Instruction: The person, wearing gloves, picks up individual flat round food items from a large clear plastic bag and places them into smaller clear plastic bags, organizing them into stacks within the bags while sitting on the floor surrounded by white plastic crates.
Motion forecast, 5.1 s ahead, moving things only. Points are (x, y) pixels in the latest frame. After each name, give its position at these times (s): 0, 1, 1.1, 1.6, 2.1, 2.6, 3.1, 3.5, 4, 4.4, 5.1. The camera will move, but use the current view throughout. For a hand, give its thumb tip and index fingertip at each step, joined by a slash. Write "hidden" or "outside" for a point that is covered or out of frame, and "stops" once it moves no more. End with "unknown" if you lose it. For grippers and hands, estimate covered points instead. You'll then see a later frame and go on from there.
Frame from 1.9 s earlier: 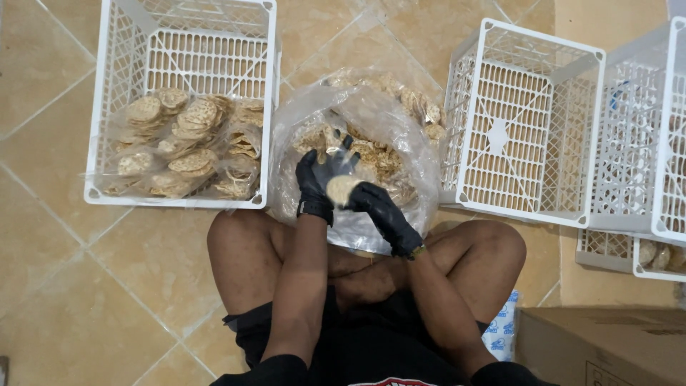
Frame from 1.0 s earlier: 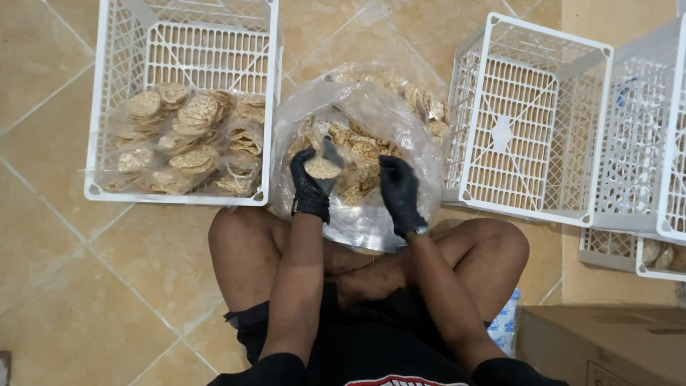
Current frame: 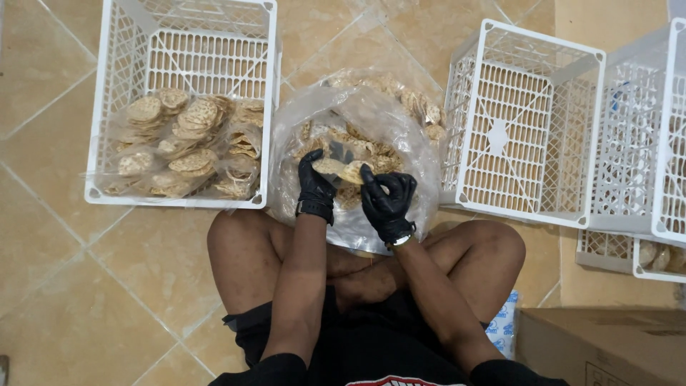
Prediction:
small clear plastic bag of chips: (331, 168) (316, 162) (317, 161) (309, 149) (324, 156) (324, 153) (337, 163) (338, 165) (331, 167) (326, 175) (318, 170)
round tempeh chip: (353, 172) (315, 159) (315, 156) (307, 145) (318, 151) (324, 149) hidden hidden hidden hidden hidden
round tempeh chip: hidden hidden hidden hidden hidden (380, 163) (339, 161) (339, 163) (330, 165) (324, 174) (319, 169)
left hand: (325, 151)/(332, 149) (304, 148)/(317, 140) (304, 145)/(317, 136) (295, 133)/(310, 127) (306, 139)/(320, 130) (311, 140)/(319, 132) (329, 146)/(337, 142) (322, 145)/(334, 140) (316, 153)/(322, 147) (314, 158)/(319, 153) (297, 150)/(309, 141)
right hand: (364, 180)/(363, 170) (383, 157)/(380, 145) (375, 153)/(372, 145) (343, 170)/(347, 163) (332, 157)/(339, 146) (397, 156)/(402, 153) (356, 169)/(358, 151) (347, 183)/(338, 170) (334, 190)/(339, 187) (330, 194)/(338, 194) (361, 141)/(358, 124)

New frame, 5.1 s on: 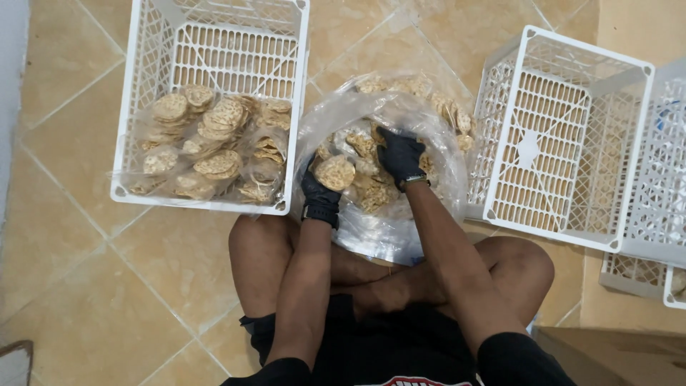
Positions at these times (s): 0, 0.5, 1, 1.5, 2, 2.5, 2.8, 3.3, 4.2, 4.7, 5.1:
small clear plastic bag of chips: (334, 174) (338, 171) (345, 169) (348, 169) (359, 175) (373, 184) (353, 157) (274, 80) (258, 96) (266, 93) (272, 95)
round tempeh chip: hidden hidden (381, 184) (356, 167) (360, 172) (372, 185) hidden hidden hidden hidden hidden
left hand: (314, 153)/(327, 144) (317, 150)/(331, 142) (326, 149)/(338, 143) (337, 149)/(347, 147) (327, 149)/(343, 142) (338, 142)/(352, 146) (323, 127)/(342, 128) (204, 118)/(212, 101) (237, 126)/(249, 112) (247, 127)/(246, 98) (315, 150)/(318, 145)
right hand: (380, 145)/(378, 127) (375, 149)/(371, 143) (395, 179)/(399, 175) (359, 181)/(357, 175) (361, 199)/(364, 196) (362, 213)/(389, 155) (345, 173)/(352, 141) (269, 80)/(272, 53) (263, 101)/(253, 80) (272, 114)/(267, 101) (315, 140)/(317, 132)

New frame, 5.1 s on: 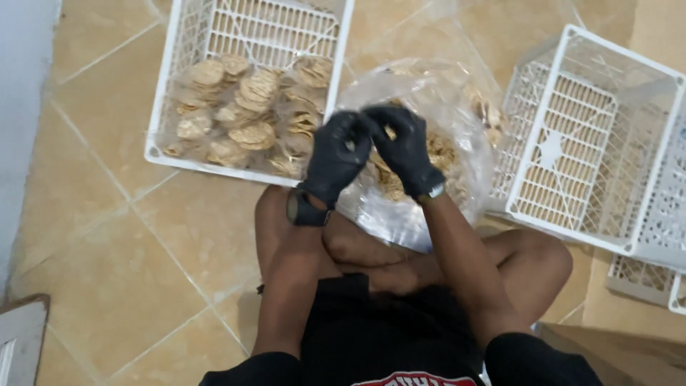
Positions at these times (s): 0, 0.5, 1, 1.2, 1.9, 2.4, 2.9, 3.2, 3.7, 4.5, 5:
empty small clear plastic bag: hidden hidden (384, 216) (382, 215) (377, 205) (399, 198) (421, 185) (422, 185) (419, 186) (415, 162) (398, 160)
left hand: (361, 132)/(365, 128) (379, 209)/(382, 188) (369, 210)/(379, 199) (363, 200)/(374, 192) (366, 203)/(371, 189) (363, 198)/(366, 198) (394, 193)/(392, 190) (401, 204)/(391, 197) (416, 179)/(411, 158) (403, 172)/(398, 168) (391, 160)/(389, 159)
right hand: (360, 123)/(363, 115) (381, 209)/(380, 200) (381, 219)/(380, 207) (379, 219)/(379, 213) (370, 209)/(375, 198) (418, 188)/(419, 181) (441, 163)/(445, 160) (439, 162)/(441, 157) (422, 161)/(418, 156) (465, 154)/(437, 142) (420, 185)/(419, 179)

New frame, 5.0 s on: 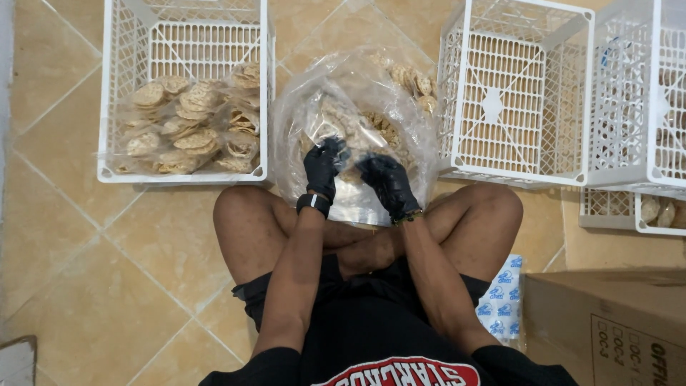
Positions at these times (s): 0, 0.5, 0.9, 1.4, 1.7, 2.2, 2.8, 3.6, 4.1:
empty small clear plastic bag: (345, 137) (349, 138) (348, 137) (354, 145) (357, 148) (359, 152) (362, 156) (360, 160) (360, 162)
left hand: (338, 139)/(337, 138) (340, 139)/(298, 129) (370, 153)/(364, 144) (370, 168)/(365, 159) (365, 162)/(364, 151) (357, 154)/(352, 159) (357, 151)/(355, 152) (354, 140)/(355, 138) (362, 137)/(358, 149)
right hand: (369, 157)/(370, 153) (365, 143)/(367, 143) (358, 159)/(359, 155) (365, 141)/(369, 152) (382, 133)/(366, 142) (392, 136)/(372, 140) (379, 138)/(367, 142) (365, 147)/(367, 141) (363, 147)/(360, 150)

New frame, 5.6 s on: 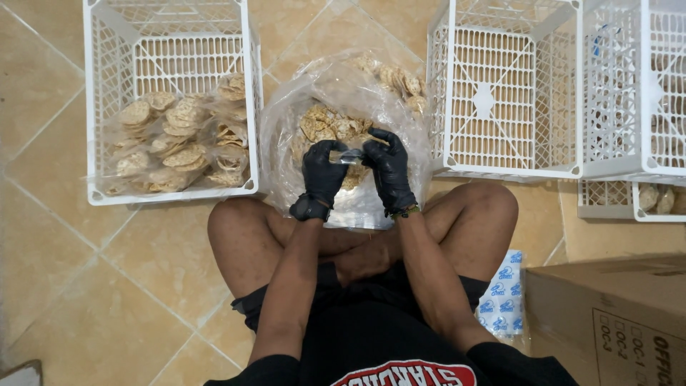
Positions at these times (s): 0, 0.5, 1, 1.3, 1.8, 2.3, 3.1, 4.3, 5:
empty small clear plastic bag: (350, 163) (357, 151) (355, 149) (350, 148) (350, 150) (350, 149) (352, 162) stops
left hand: (356, 154)/(345, 147) (353, 133)/(353, 133) (353, 127)/(351, 124) (349, 126)/(356, 126) (348, 131)/(352, 133) (349, 130)/(353, 135) (358, 147)/(352, 147) (357, 146)/(353, 146) (362, 145)/(358, 144)
right hand: (366, 143)/(373, 130) (367, 133)/(378, 123) (380, 141)/(374, 136) (354, 141)/(355, 126) (348, 167)/(341, 157) (349, 166)/(348, 164) (338, 187)/(346, 189) (343, 185)/(345, 186) (342, 178)/(346, 180)

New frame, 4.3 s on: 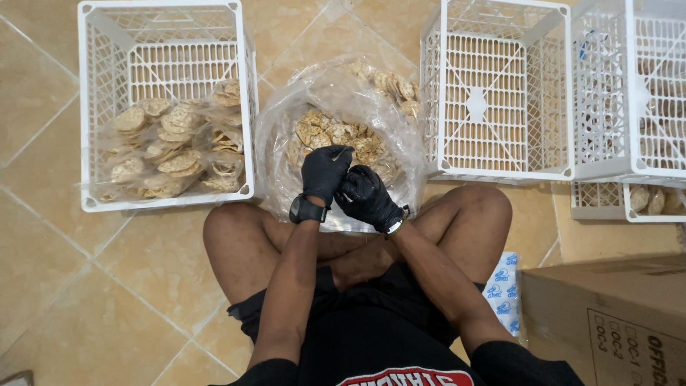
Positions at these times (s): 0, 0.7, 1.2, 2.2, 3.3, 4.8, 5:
empty small clear plastic bag: (348, 165) (349, 161) (349, 160) (345, 160) (325, 180) (315, 162) (315, 163)
left hand: (352, 150)/(347, 150) (356, 149)/(353, 148) (370, 166)/(369, 156) (332, 148)/(338, 140) (307, 157)/(314, 163) (284, 141)/(296, 148) (284, 143)/(295, 149)
right hand: (338, 189)/(340, 189) (337, 181)/(341, 183) (335, 181)/(337, 163) (325, 201)/(331, 159) (315, 207)/(312, 182) (365, 143)/(377, 133) (353, 146)/(359, 132)

